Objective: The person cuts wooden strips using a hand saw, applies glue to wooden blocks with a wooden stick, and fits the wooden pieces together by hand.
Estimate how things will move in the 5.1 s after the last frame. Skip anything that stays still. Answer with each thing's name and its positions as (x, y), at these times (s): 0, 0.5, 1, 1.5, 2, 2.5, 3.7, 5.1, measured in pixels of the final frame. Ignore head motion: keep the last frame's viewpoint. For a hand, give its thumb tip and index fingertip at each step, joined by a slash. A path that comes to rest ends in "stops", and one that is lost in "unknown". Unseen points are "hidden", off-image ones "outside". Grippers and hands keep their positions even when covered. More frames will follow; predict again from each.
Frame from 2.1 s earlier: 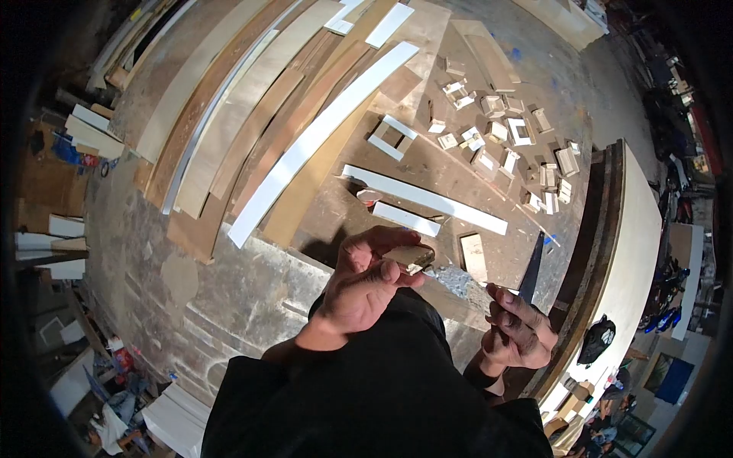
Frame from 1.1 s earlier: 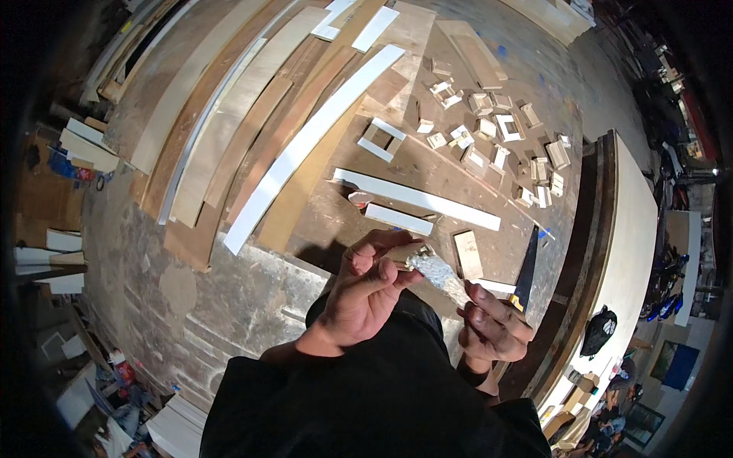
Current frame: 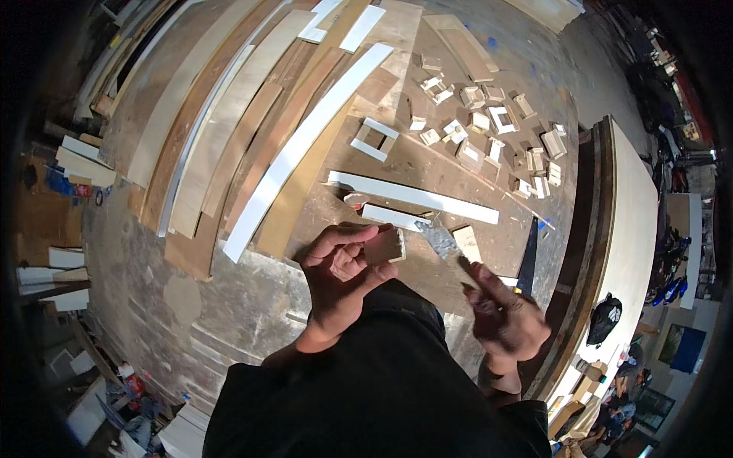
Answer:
small square plywood block: (385, 246) (399, 259) (404, 260) (406, 256) (399, 251) (283, 221) (313, 228) (312, 218)
glue-coated wooden stick: (451, 252) (455, 270) (465, 275) (457, 258) (445, 261) (434, 221) (351, 191) (382, 214)
left hand: (390, 271)/(367, 231) (397, 292)/(392, 234) (405, 295)/(391, 239) (408, 287)/(392, 232) (400, 281)/(387, 228) (284, 237)/(271, 211) (315, 238)/(309, 223) (302, 225)/(307, 207)
right hand: (464, 298)/(474, 281) (482, 270)/(481, 253) (489, 275)/(484, 264) (485, 263)/(485, 250) (469, 261)/(467, 249) (435, 213)/(433, 208) (356, 192)/(354, 191) (412, 214)/(409, 210)

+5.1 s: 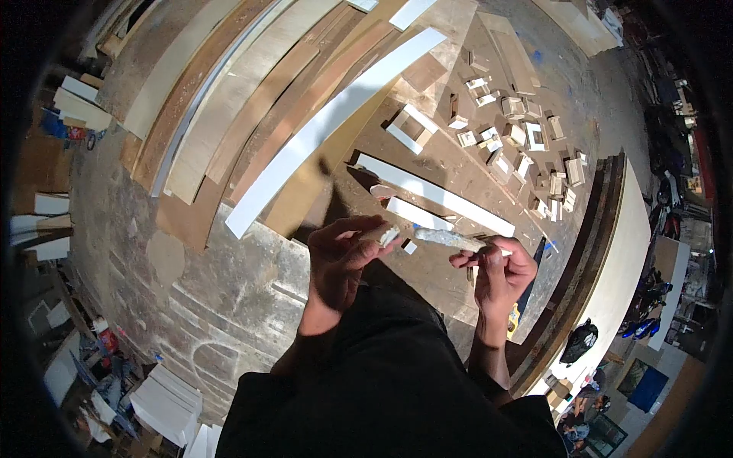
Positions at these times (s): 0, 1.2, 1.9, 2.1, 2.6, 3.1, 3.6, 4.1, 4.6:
small square plywood block: (383, 235) (434, 298) (455, 284) (455, 287) (456, 295) (457, 303) (460, 299) (465, 299) (471, 301)
glue-coated wooden stick: (456, 240) (493, 305) (511, 282) (494, 286) (500, 280) (511, 286) (501, 303) (509, 290) (509, 297)
left hand: (373, 244)/(375, 218) (428, 317)/(430, 276) (449, 308)/(450, 259) (452, 310)/(454, 258) (452, 321)/(456, 267) (449, 328)/(455, 277) (451, 326)/(458, 274) (462, 327)/(467, 275) (464, 332)/(467, 279)
right hand: (489, 249)/(484, 242) (530, 306)/(518, 291) (543, 282)/(530, 271) (531, 282)/(517, 272) (537, 276)/(526, 267) (546, 282)/(531, 277) (536, 296)/(520, 292) (545, 285)/(531, 282) (543, 287)/(529, 292)

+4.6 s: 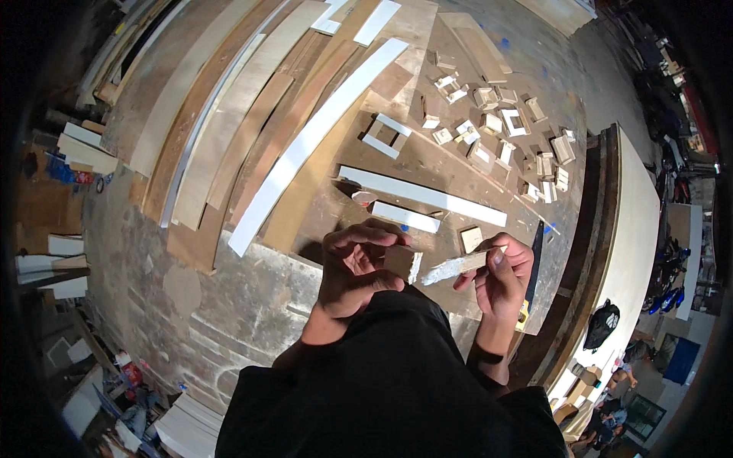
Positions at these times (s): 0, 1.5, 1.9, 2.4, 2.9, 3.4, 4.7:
small square plywood block: (401, 262) (423, 281) (421, 281) (425, 278) (424, 275) (428, 274) (412, 266)
glue-coated wooden stick: (462, 264) (482, 278) (493, 273) (493, 276) (480, 273) (491, 272) (470, 266)
left hand: (402, 295)/(390, 241) (416, 308)/(406, 269) (412, 306)/(415, 260) (419, 296)/(427, 254) (420, 295)/(426, 249) (420, 292)/(424, 249) (410, 290)/(410, 240)
right hand: (496, 248)/(485, 257) (517, 259)/(506, 268) (531, 257)/(516, 266) (528, 263)/(511, 267) (517, 255)/(503, 266) (524, 254)/(509, 266) (500, 245)/(490, 261)

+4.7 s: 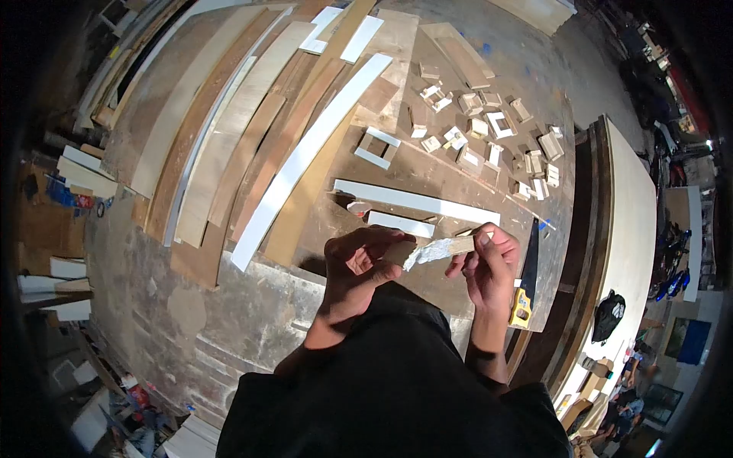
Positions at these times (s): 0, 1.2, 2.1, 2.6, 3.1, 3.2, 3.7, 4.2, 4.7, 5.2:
small square plywood block: (400, 253) (393, 245) (362, 236) (302, 241) (326, 244) (334, 242) (383, 249) (419, 268) (434, 270) (439, 268)
glue-coated wooden stick: (451, 246) (438, 229) (417, 194) (360, 198) (366, 202) stops
small square plywood block: hidden hidden (395, 251) (395, 251) (395, 251) (402, 244) (413, 252) (460, 271) (462, 270) (470, 268)
left hand: (399, 275)/(396, 231) (396, 260)/(394, 228) (360, 252)/(349, 221) (305, 254)/(289, 233) (330, 256)/(313, 230) (336, 254)/(322, 228) (383, 264)/(375, 225) (418, 284)/(418, 247) (434, 283)/(436, 250) (440, 284)/(438, 246)
right hand: (483, 230)/(475, 246) (469, 217)/(459, 232) (454, 195)/(446, 205) (374, 200)/(374, 200) (388, 219)/(402, 201) (394, 252)/(402, 232) (404, 255)/(403, 241) (457, 292)/(455, 259) (451, 296)/(458, 265) (475, 283)/(466, 245)

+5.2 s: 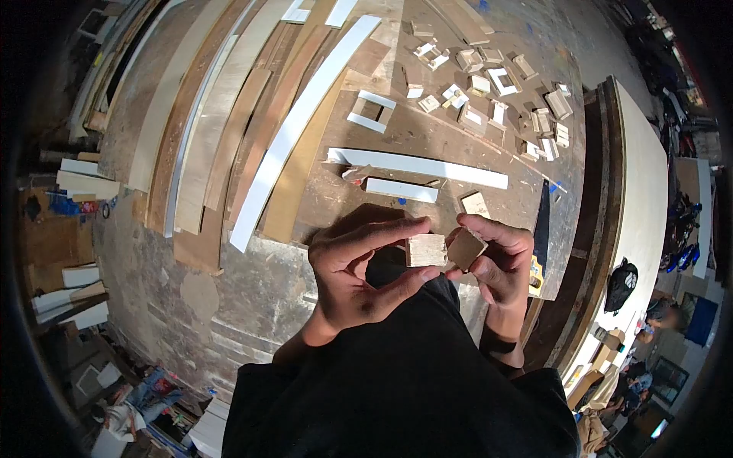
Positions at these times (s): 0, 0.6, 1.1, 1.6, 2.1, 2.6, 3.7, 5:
small square plywood block: (426, 250) (426, 247) (432, 245) (438, 237) (439, 228) (440, 223) (437, 221) (421, 219)
small square plywood block: (465, 248) (474, 243) (467, 246) (468, 237) (469, 223) (466, 220) (464, 218) (451, 221)
left hand: (429, 268)/(424, 223) (432, 268)/(419, 211) (438, 267)/(432, 219) (444, 258)/(438, 206) (440, 246)/(428, 204) (437, 241)/(428, 202) (441, 241)/(427, 199) (425, 240)/(409, 191)
right hand: (473, 265)/(462, 218) (466, 272)/(467, 217) (452, 277)/(468, 217) (452, 264)/(468, 215) (456, 249)/(477, 198) (454, 243)/(472, 200) (453, 244)/(471, 195) (433, 249)/(462, 201)

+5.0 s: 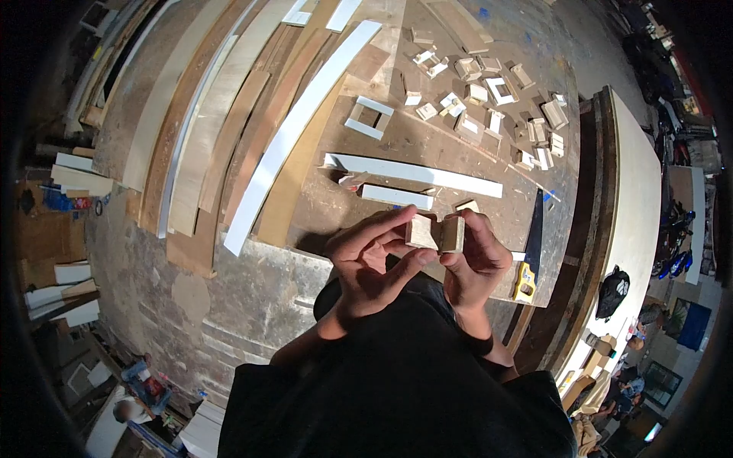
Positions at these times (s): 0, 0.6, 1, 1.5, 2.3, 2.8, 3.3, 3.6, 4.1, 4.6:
small square plywood block: (423, 231) (435, 246) (439, 246) (449, 254) (451, 257) (454, 258) (456, 256) (452, 248) (452, 249) (447, 253)
small square plywood block: (452, 234) (463, 243) (456, 229) (468, 236) (467, 251) (469, 253) (469, 252) (464, 241) (464, 233) (458, 235)
left hand: (426, 252)/(412, 203) (437, 270)/(427, 227) (435, 262)/(433, 237) (438, 262)/(448, 242) (444, 275)/(440, 250) (447, 272)/(444, 251) (449, 270)/(448, 252) (446, 260)/(440, 232) (456, 269)/(446, 221) (449, 282)/(452, 215)
right hand: (433, 260)/(462, 214) (439, 273)/(448, 232) (454, 286)/(456, 218) (439, 286)/(458, 221) (458, 263)/(460, 233) (462, 259)/(462, 235) (463, 258)/(464, 236) (454, 263)/(460, 231) (442, 270)/(460, 221) (444, 272)/(458, 227)

